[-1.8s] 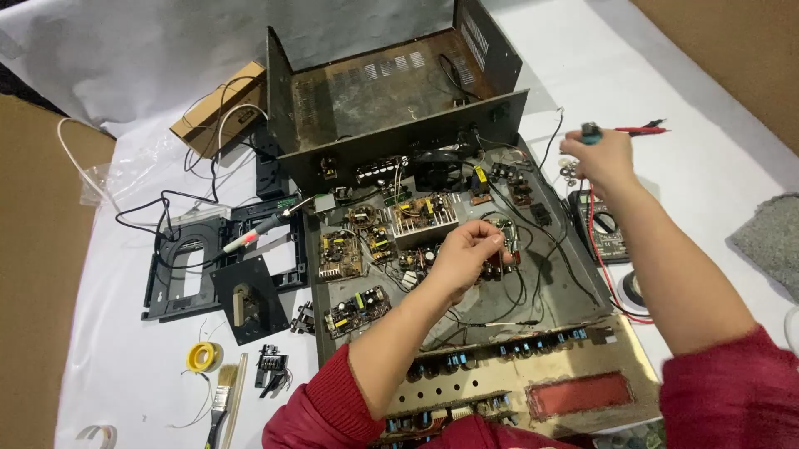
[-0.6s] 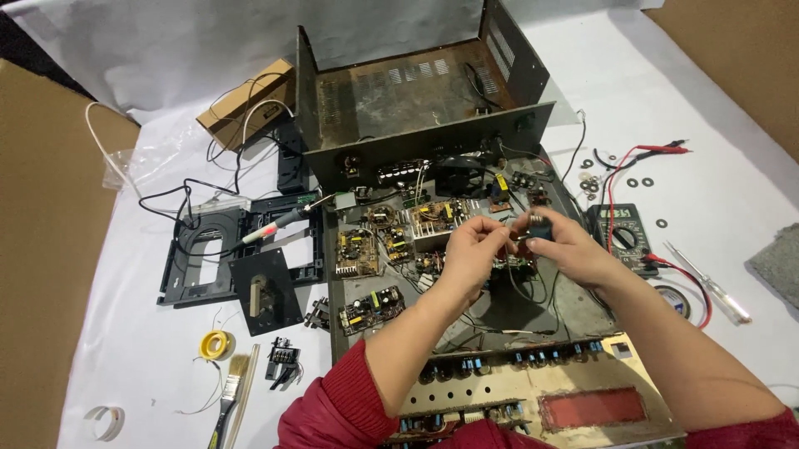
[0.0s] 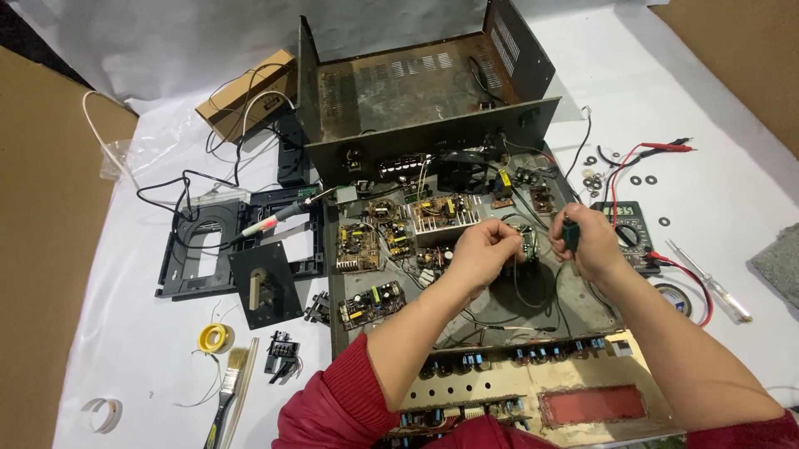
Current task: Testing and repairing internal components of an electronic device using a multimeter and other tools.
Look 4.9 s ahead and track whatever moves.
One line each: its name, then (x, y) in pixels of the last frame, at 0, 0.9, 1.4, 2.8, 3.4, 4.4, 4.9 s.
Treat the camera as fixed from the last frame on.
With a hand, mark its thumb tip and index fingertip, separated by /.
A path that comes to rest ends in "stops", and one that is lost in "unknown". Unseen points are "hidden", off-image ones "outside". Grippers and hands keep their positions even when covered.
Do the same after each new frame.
teal cigarette lighter: (571, 232) (555, 242) (543, 250) (551, 231) (575, 226) (549, 229) (539, 243)
thin grey cable: (518, 287) (519, 288) (515, 291) (506, 293) stops
left hand: (520, 242)/(522, 242) (518, 248)/(522, 253) (514, 253)/(516, 260) (514, 249)/(517, 256) (502, 240)/(505, 250) (498, 236)/(500, 246) (501, 244)/(499, 248)
right hand: (569, 204)/(555, 233) (552, 222)/(549, 238) (538, 231)/(534, 251) (524, 251)/(524, 218) (544, 225)/(553, 235) (537, 240)/(530, 241) (533, 241)/(542, 240)

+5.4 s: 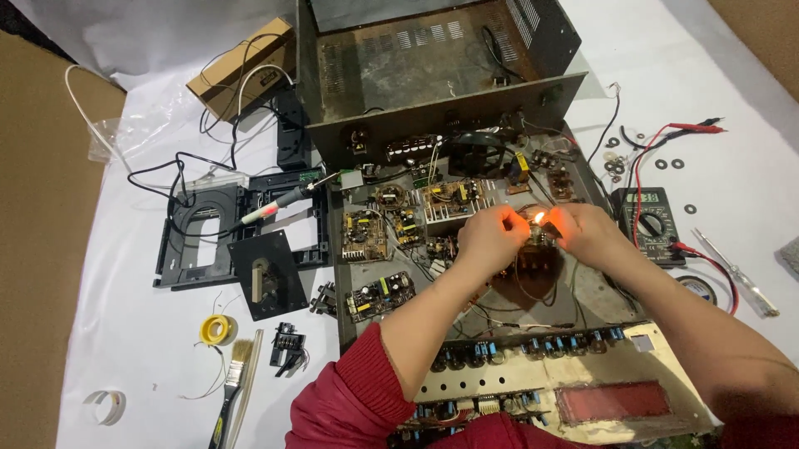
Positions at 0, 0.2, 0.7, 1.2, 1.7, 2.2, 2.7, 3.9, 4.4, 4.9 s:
teal cigarette lighter: (551, 233) (560, 224) (569, 216) (557, 232) (555, 232) (565, 205) (566, 207) (660, 272) (653, 256) (567, 218)
thin grey cable: (519, 283) (519, 284) (518, 284) (519, 283) (519, 283) (521, 281) (523, 284) (522, 295) (514, 268) (501, 277)
left hand: (518, 222)/(516, 238) (516, 223)/(515, 239) (521, 228)/(520, 237) (516, 223)/(519, 235) (519, 228)/(518, 236) (523, 228)/(524, 236) (529, 226)/(528, 237) (520, 257)/(526, 262) (500, 224)/(503, 227) (471, 231)/(468, 240)
right hand: (557, 222)/(555, 242) (559, 227)/(565, 223) (537, 238)/(540, 209) (555, 215)/(547, 237) (554, 214)/(549, 242) (534, 221)/(540, 218) (540, 218)/(544, 219) (634, 279)/(632, 275) (635, 263)/(632, 251) (549, 224)/(540, 207)

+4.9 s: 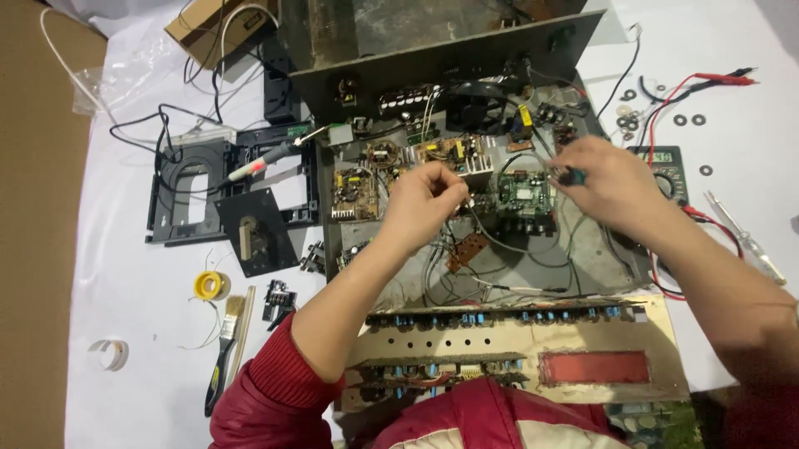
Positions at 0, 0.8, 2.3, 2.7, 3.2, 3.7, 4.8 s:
teal cigarette lighter: (571, 176) (565, 159) (570, 219) (602, 184) (579, 190) (534, 244) (567, 161)
thin grey cable: (492, 237) (469, 207) (511, 198) (497, 138) (432, 156) (441, 239) hidden
left hand: (464, 188)/(460, 198) (433, 170)/(434, 174) (501, 161)/(497, 163) (448, 110)/(448, 112) (391, 131)/(381, 133) (448, 204)/(451, 208) (485, 188)/(488, 197)
right hand: (551, 183)/(542, 164) (536, 160)/(537, 149) (549, 238)/(544, 232) (568, 198)/(574, 190) (550, 205)/(538, 156) (539, 256)/(519, 243) (542, 177)/(538, 174)

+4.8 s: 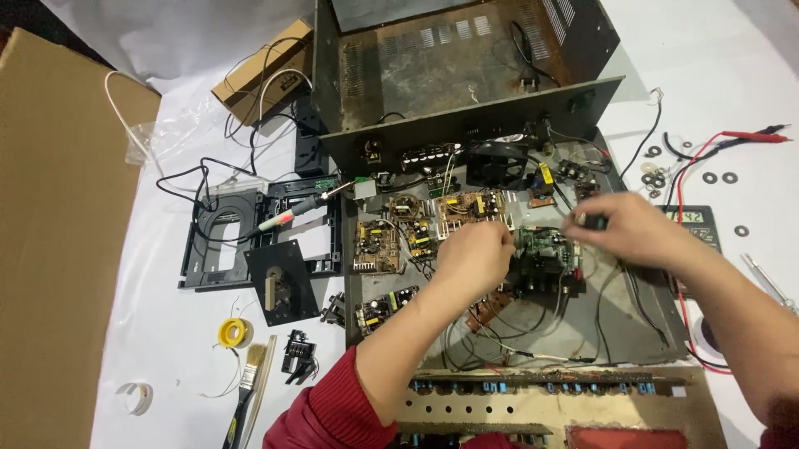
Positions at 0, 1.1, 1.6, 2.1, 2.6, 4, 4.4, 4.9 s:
teal cigarette lighter: (591, 221) (583, 134) (594, 126) (601, 126) (599, 122) outside outside (631, 321)
thin grey cable: hidden (557, 227) (576, 201) (575, 197) (576, 196) (558, 207) stops
left hand: (507, 248)/(510, 256) (548, 165)/(547, 162) (561, 144)/(560, 142) (557, 141)/(560, 139) (559, 144)/(564, 138) (552, 146)/(556, 146) (552, 141)/(556, 145) (548, 145)/(549, 142)
right hand: (565, 236)/(561, 231) (566, 135)/(572, 127) (573, 136)/(573, 134) (582, 138)/(578, 131) (579, 134)/(575, 133) outside outside (626, 332)/(617, 308)

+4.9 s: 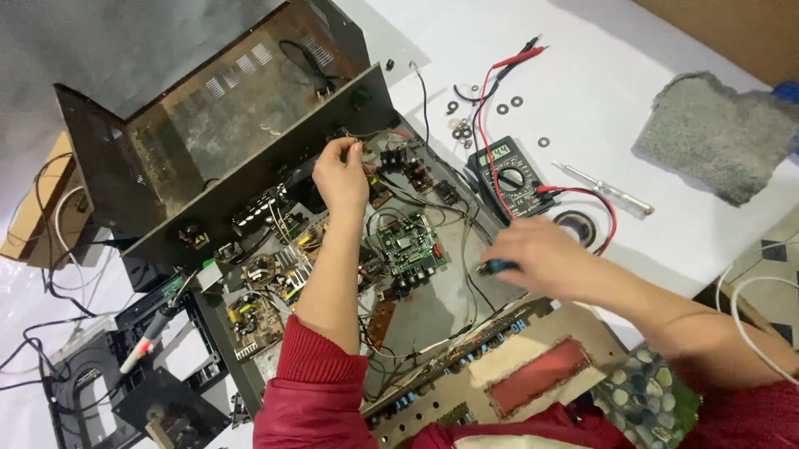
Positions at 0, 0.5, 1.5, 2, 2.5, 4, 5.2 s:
teal cigarette lighter: (497, 266) (541, 197) (567, 289) (593, 280) stops
black electrical tape roll: (574, 228) (574, 228) (574, 228) (572, 231) (572, 223) (367, 113) (380, 143)
thin grey cable: (399, 193) (401, 192) (403, 192) (401, 193) (406, 194) (403, 177) (405, 172)
right hand: (496, 277)/(480, 262) (531, 215)/(524, 182) (555, 302)/(544, 279) (575, 221)/(579, 222) (578, 239)/(573, 226) (390, 130)/(383, 117) (391, 130)/(395, 135)

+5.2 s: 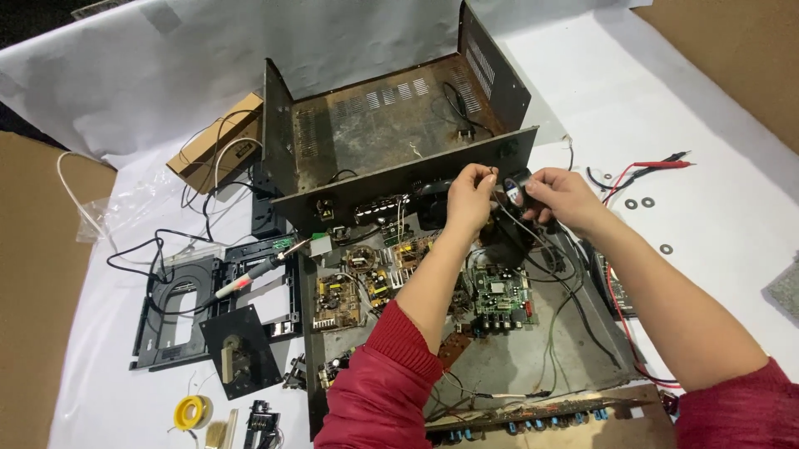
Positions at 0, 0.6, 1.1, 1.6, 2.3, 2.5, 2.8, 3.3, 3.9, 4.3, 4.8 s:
black electrical tape roll: (516, 192) (518, 194) (510, 193) (511, 195) (515, 197) (510, 197) (517, 200) (522, 193) (519, 193) (539, 176) (517, 168)
right hand: (525, 185)/(525, 191) (520, 194)/(515, 186) (514, 204)/(521, 197) (517, 198)/(528, 201) (518, 198)/(514, 189) (510, 199)/(516, 196) (519, 203)/(524, 203) (518, 190)/(534, 169) (512, 208)/(517, 195) (533, 189)/(536, 174) (515, 190)/(515, 171)

